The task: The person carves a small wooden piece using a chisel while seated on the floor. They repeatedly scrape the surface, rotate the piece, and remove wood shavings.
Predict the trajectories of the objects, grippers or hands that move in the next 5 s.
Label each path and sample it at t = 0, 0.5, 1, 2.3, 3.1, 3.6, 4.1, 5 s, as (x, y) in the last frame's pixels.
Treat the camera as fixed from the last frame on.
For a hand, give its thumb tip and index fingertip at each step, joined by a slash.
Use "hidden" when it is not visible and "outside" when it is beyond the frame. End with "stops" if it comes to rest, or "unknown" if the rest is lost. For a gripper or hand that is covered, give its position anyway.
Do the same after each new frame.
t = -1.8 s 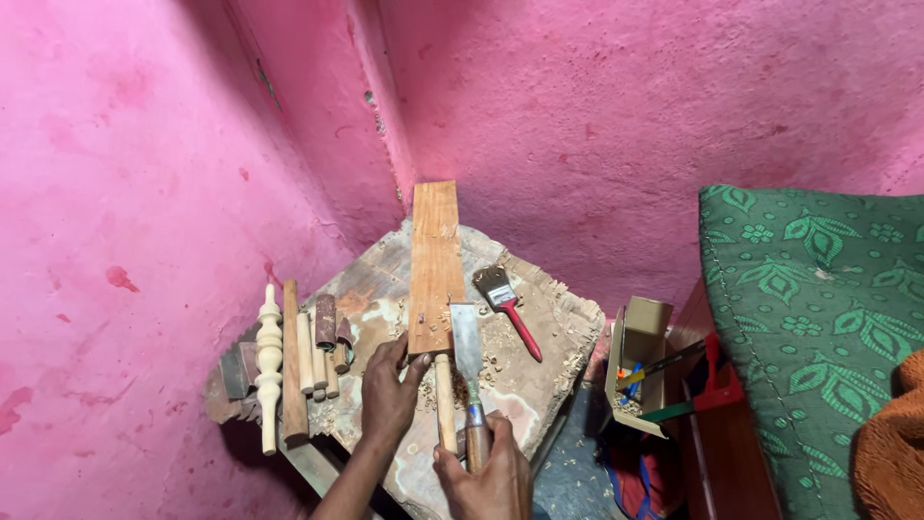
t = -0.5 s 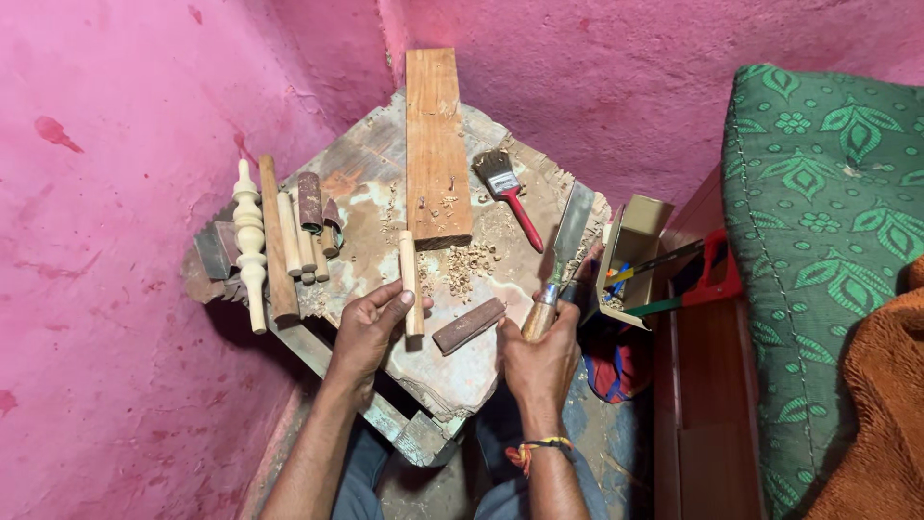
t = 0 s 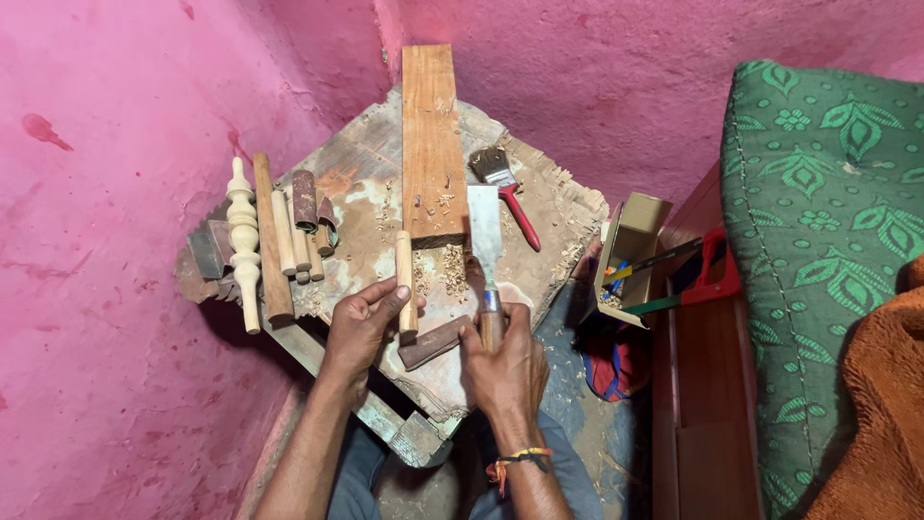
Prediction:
wide chisel with wooden handle: (488, 277) (492, 274) (478, 273) (498, 330) (470, 420) (475, 413) (478, 424) (470, 404)
short pale wooden dowel: (406, 283) (421, 290) (431, 287) (426, 295) (428, 306) (441, 306) (437, 301) (443, 278)
brown rolled sandpaper: (435, 342) (435, 342) (461, 331) stops
left hand: (403, 294)/(409, 283) (422, 305)/(416, 278) (431, 340)/(420, 284) (434, 350)/(415, 305) (446, 373)/(415, 296) (449, 369)/(428, 304) (456, 358)/(426, 300) (446, 346)/(430, 302)
right hand: (466, 330)/(497, 317) (452, 334)/(491, 310) (444, 337)/(484, 313) (488, 385)/(508, 357) (481, 464)/(490, 426) (479, 458)/(493, 417) (482, 466)/(494, 425) (478, 469)/(485, 428)

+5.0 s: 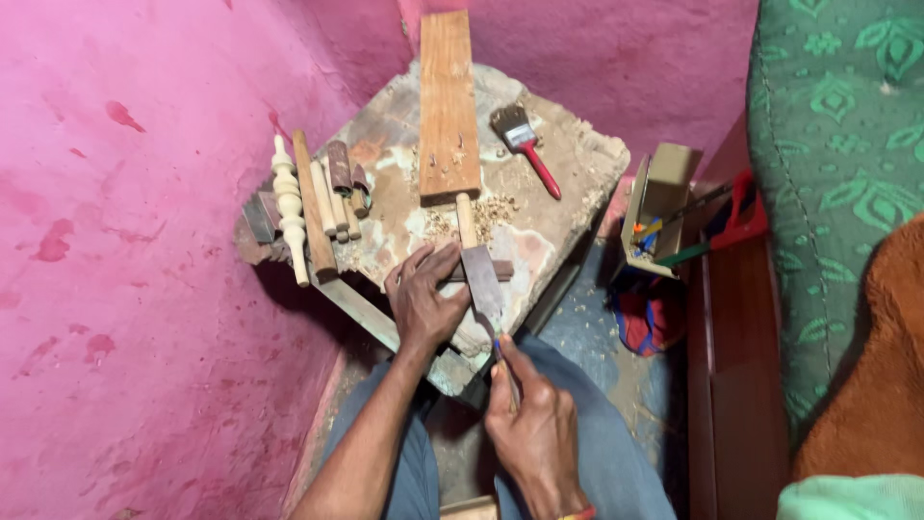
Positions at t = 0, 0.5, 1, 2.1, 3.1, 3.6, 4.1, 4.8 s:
wide chisel with wooden handle: (494, 331) (497, 335) (494, 330) (497, 293) (504, 336) (504, 351) (498, 356) (506, 302)
short pale wooden dowel: (468, 233) (473, 243) (470, 240) (474, 251) (474, 244) (475, 250) (469, 262) (481, 245)
right hand: (502, 383)/(508, 352) (503, 366)/(507, 338) (502, 360)/(506, 333) (502, 327)/(505, 303) (513, 378)/(519, 352) (513, 392)/(517, 365) (510, 379)/(513, 352) (508, 353)/(512, 332)

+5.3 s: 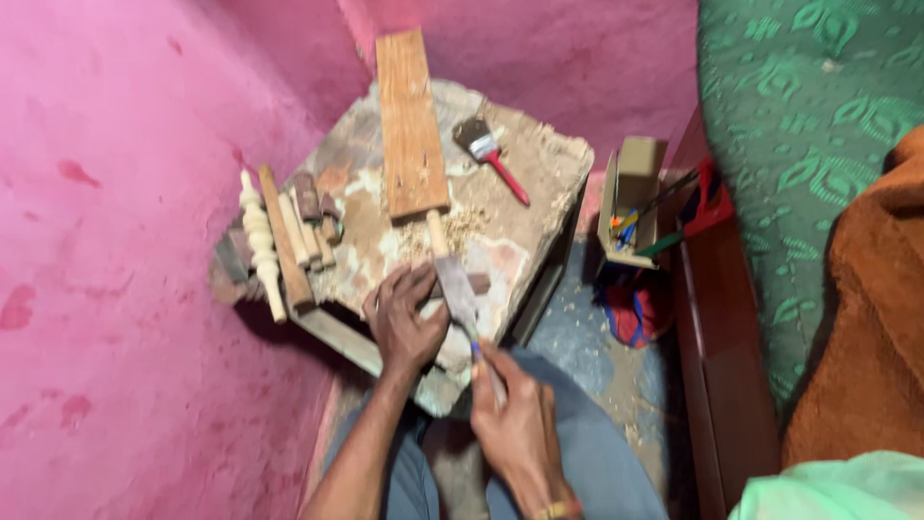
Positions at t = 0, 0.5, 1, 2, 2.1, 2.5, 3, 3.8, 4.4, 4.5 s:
wide chisel with wooden handle: (471, 335) (465, 316) (461, 304) (472, 309) (468, 330) (464, 321) (457, 334) (456, 286) (455, 298) (454, 290)
short pale wooden dowel: (440, 248) (439, 258) (440, 256) (447, 251) (438, 252) (440, 269) (432, 266) (440, 255) (437, 261) (439, 268)
right hand: (481, 365)/(485, 340) (473, 355)/(478, 329) (467, 341)/(474, 317) (479, 360)/(484, 333) (480, 355)/(485, 327) (475, 345)/(479, 319) (463, 344)/(468, 319) (464, 329)/(466, 306) (461, 321)/(464, 296) (461, 317)/(464, 293)

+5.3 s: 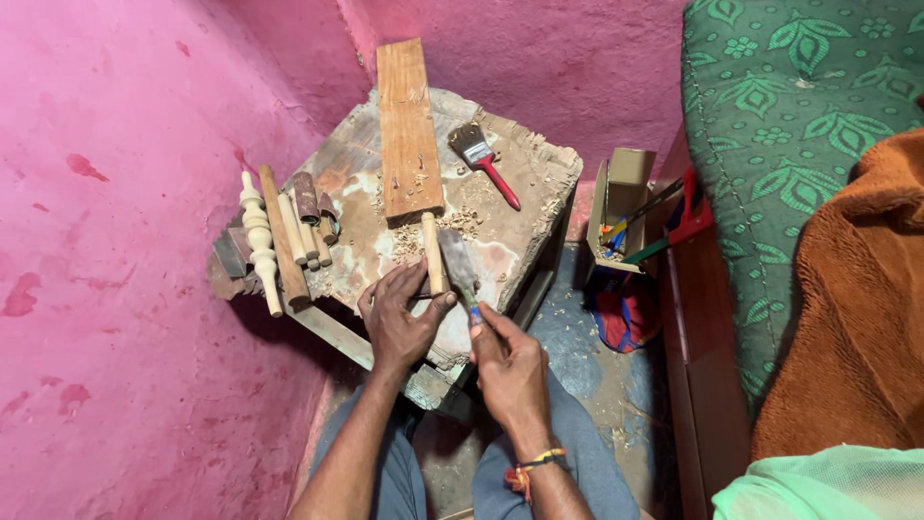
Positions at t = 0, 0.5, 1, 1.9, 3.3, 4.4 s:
wide chisel with wooden handle: (471, 300) (457, 313) (461, 340) (453, 326) (451, 275) (453, 294)
left hand: (456, 302)/(423, 265) (446, 301)/(422, 265) (440, 297)/(426, 263) (436, 308)/(425, 271) (443, 297)/(423, 264) (441, 297)/(418, 264)
right hand: (474, 329)/(481, 308) (468, 344)/(473, 320) (471, 363)/(474, 337) (467, 358)/(471, 335) (457, 319)/(462, 297) (467, 332)/(472, 313)

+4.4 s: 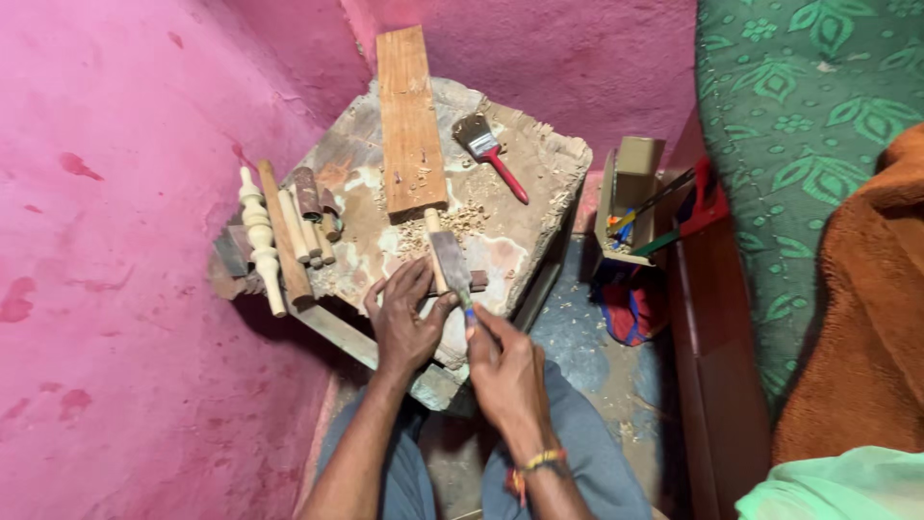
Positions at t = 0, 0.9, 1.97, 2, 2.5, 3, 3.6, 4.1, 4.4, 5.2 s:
wide chisel with wooden handle: (465, 299) (460, 326) (463, 275) (462, 284) (456, 279) (459, 310) (482, 348) (471, 317) (470, 316) (469, 329)
left hand: (453, 301)/(430, 268) (449, 303)/(435, 268) (453, 308)/(433, 276) (454, 307)/(433, 276) (453, 310)/(431, 276) (457, 303)/(433, 271) (452, 310)/(432, 270) (449, 317)/(434, 275) (447, 321)/(435, 280) (448, 307)/(437, 265)
right hand: (480, 339)/(485, 318) (471, 339)/(476, 315) (468, 315)/(473, 294) (468, 316)/(473, 295) (466, 313)/(471, 293) (466, 314)/(470, 293) (493, 382)/(498, 358) (482, 359)/(489, 336) (478, 364)/(484, 336) (481, 352)/(485, 327)

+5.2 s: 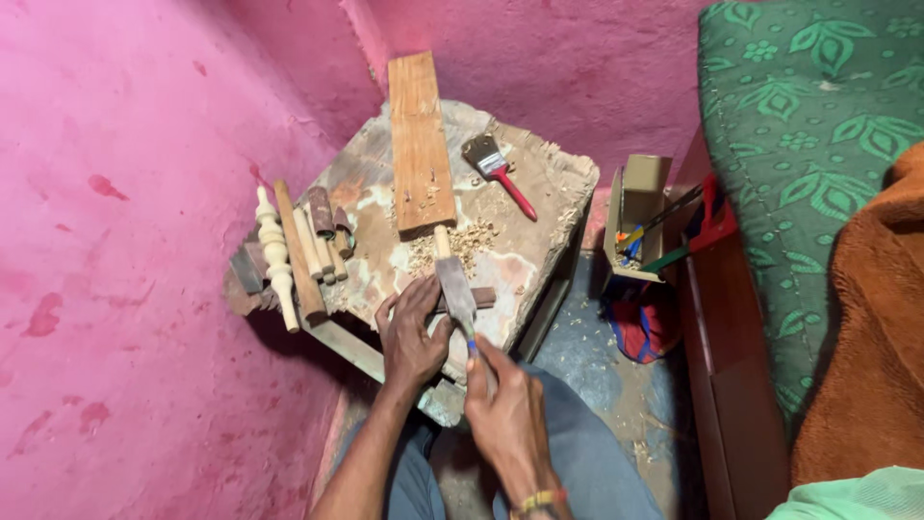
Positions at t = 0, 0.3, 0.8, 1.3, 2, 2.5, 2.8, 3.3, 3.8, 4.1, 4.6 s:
wide chisel with wooden handle: (468, 331) (465, 324) (463, 317) (458, 277) (450, 315) (447, 300) (464, 293) (474, 360) (472, 367) (467, 374) (473, 341)
short pale wooden dowel: (446, 264) (444, 263) (442, 259) (443, 258) (437, 283) (435, 282) (439, 266) (446, 263) (443, 274) (439, 279) (447, 261)
left hand: (449, 310)/(437, 269) (451, 309)/(436, 268) (452, 307)/(434, 267) (449, 321)/(433, 284) (446, 316)/(428, 277) (448, 320)/(427, 279) (458, 314)/(433, 281) stops
right hand: (479, 354)/(484, 329) (476, 342)/(481, 320) (470, 331)/(476, 307) (466, 319)/(469, 303) (457, 318)/(461, 298) (455, 319)/(460, 299) (474, 324)/(477, 304) (487, 402)/(491, 375) (483, 381)/(486, 353) stops

